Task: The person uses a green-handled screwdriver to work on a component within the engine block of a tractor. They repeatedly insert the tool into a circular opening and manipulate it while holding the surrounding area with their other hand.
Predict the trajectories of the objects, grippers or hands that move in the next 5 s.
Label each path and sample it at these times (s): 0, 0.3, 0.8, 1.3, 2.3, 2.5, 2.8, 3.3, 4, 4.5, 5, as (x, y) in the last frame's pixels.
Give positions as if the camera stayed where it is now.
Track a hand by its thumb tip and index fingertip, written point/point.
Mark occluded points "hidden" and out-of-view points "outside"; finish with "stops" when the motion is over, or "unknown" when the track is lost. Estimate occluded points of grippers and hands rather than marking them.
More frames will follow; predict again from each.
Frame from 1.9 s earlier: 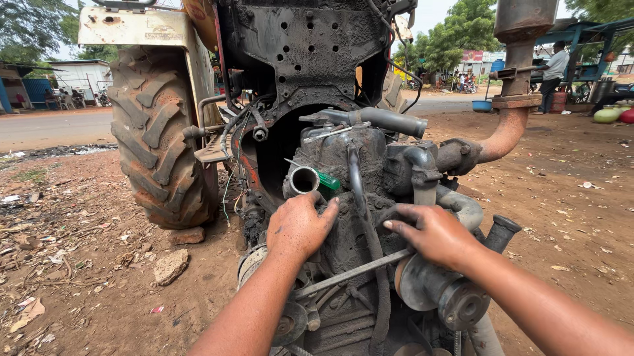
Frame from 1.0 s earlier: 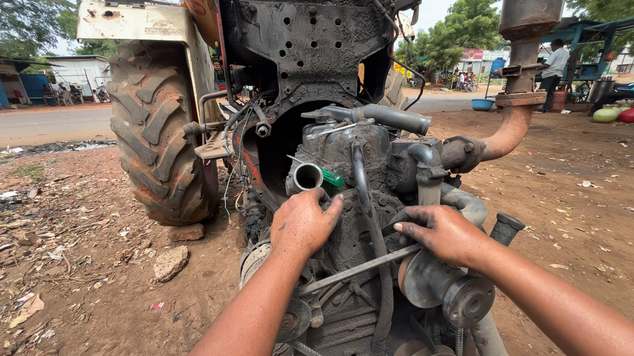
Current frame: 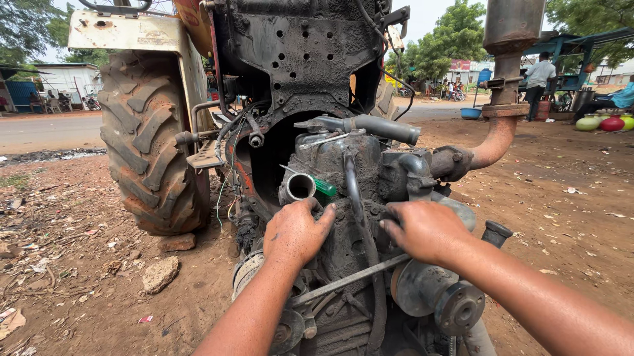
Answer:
flat metal scraper blade: (382, 215) (381, 209) (383, 210) (381, 209) (393, 233) (387, 238) (392, 230) (379, 232) (373, 210) (373, 223) (382, 237)
right hand: (388, 222)/(393, 211) (388, 220)/(395, 211) (389, 219)/(398, 212) (385, 212)/(395, 210) (410, 237)/(397, 223) (403, 239)/(396, 226) (403, 235)/(394, 216) (386, 238)/(386, 222) (383, 237)/(373, 223) (383, 238)/(379, 220) (391, 245)/(389, 228)

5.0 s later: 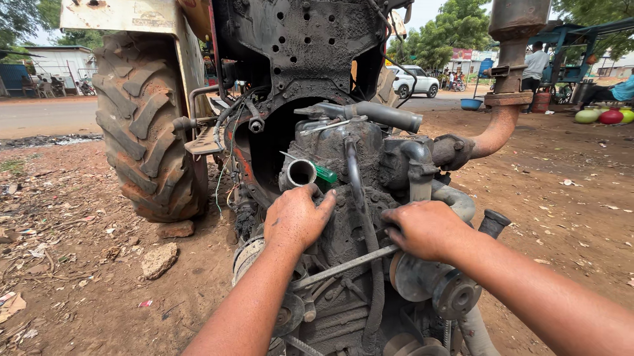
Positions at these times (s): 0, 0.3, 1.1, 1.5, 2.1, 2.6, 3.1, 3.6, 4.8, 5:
flat metal scraper blade: (383, 224) (414, 249) (353, 285) (341, 288) (351, 283) (353, 288) (342, 295) (348, 280) (342, 243) (353, 281)
right hand: (393, 232)/(391, 216) (435, 273)/(428, 272) (348, 301)/(337, 301) (345, 294)/(333, 296) (354, 290)/(340, 289) (353, 305)/(343, 306) (354, 305)/(343, 309) (357, 288)/(349, 294) (354, 273)/(350, 279) (360, 285)/(353, 294)

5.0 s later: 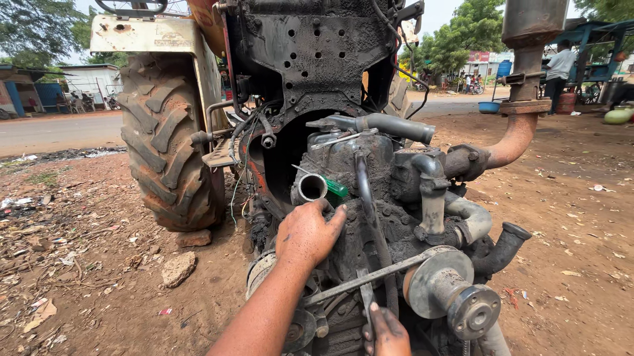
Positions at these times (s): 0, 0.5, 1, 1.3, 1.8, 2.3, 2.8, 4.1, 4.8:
flat metal scraper blade: (367, 293) (374, 299) (371, 342) (360, 325) (353, 316) (353, 316) (331, 337) (356, 336) (345, 337)
right hand: (374, 298)/(366, 307) (379, 308)/(369, 316) (386, 355)/(393, 346) (375, 333)/(380, 323) (368, 320)/(376, 314) (365, 319)/(372, 312) (346, 339)/(354, 329) (378, 346)/(393, 339) (361, 353)/(367, 344)

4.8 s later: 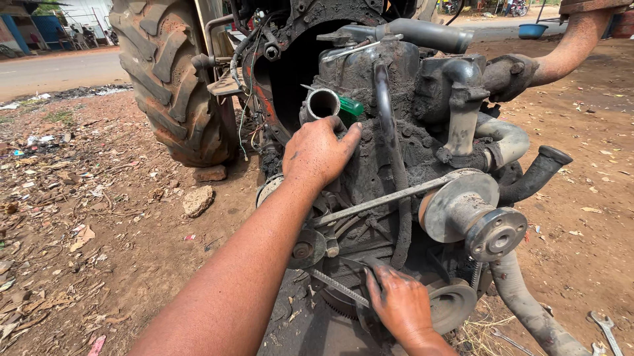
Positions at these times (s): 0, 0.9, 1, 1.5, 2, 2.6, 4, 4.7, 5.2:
flat metal scraper blade: (357, 264) (347, 276) (349, 275) (372, 282) (362, 275) (357, 289) (416, 269) (411, 287) (407, 283)
right hand: (372, 278)/(379, 270) (358, 285)/(364, 275) (361, 286)/(368, 278) (389, 291)/(395, 286) (379, 285)/(384, 277) (369, 297)/(370, 287) (422, 294)/(424, 280) (426, 298)/(439, 290) (415, 284)/(419, 279)

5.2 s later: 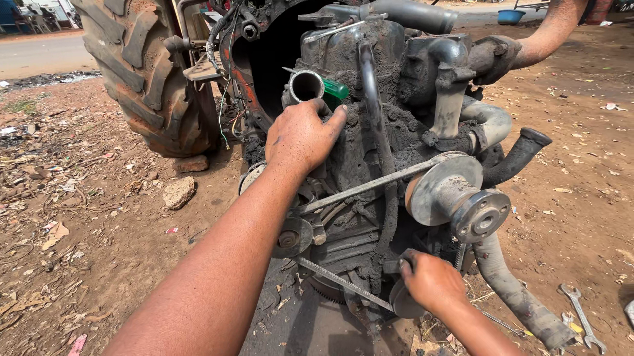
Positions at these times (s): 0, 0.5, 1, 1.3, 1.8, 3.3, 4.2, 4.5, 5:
flat metal scraper blade: (392, 266) (404, 249) (398, 250) (386, 256) (402, 257) (371, 132) (350, 91) (361, 107) (369, 106)
left hand: (345, 112)/(322, 115) (345, 111)/(322, 116) (346, 111)/(323, 116) (344, 111)/(322, 117) (344, 110)/(324, 114) (341, 110)/(319, 115) (345, 119)/(331, 105) (317, 105)/(315, 105) (289, 94)/(289, 102)
right hand: (400, 267)/(404, 262) (422, 255)/(428, 246) (409, 257)/(410, 246) (396, 265)/(394, 259) (412, 261)/(414, 250) (402, 157)/(408, 140) (354, 88)/(372, 70) (356, 110)/(367, 98) (357, 126)/(367, 118)

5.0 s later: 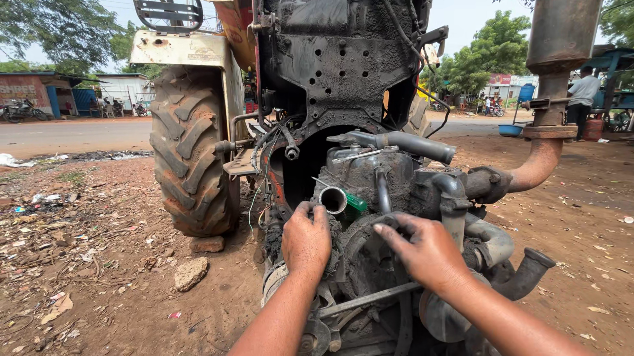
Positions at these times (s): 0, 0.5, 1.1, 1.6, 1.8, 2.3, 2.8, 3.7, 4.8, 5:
flat metal scraper blade: (384, 223) (363, 270) (358, 265) (360, 278) (368, 268) (364, 244) (385, 224) (417, 216) (409, 228) (405, 227)
left hand: (318, 208)/(317, 212) (323, 210)/(319, 213) (324, 209)/(320, 214) (324, 208)/(318, 212) (324, 209)/(317, 212) (313, 206)/(310, 211) (323, 208)/(316, 211) (350, 224)/(342, 222) (354, 223)/(344, 220) (356, 227)/(346, 223)
right hand: (374, 240)/(383, 232) (362, 277)/(370, 265) (362, 276)/(370, 264) (364, 280)/(372, 268) (367, 273)/(377, 257) (367, 249)/(382, 238) (378, 234)/(394, 221) (422, 215)/(437, 201) (413, 231)/(416, 222) (412, 240)/(425, 225)

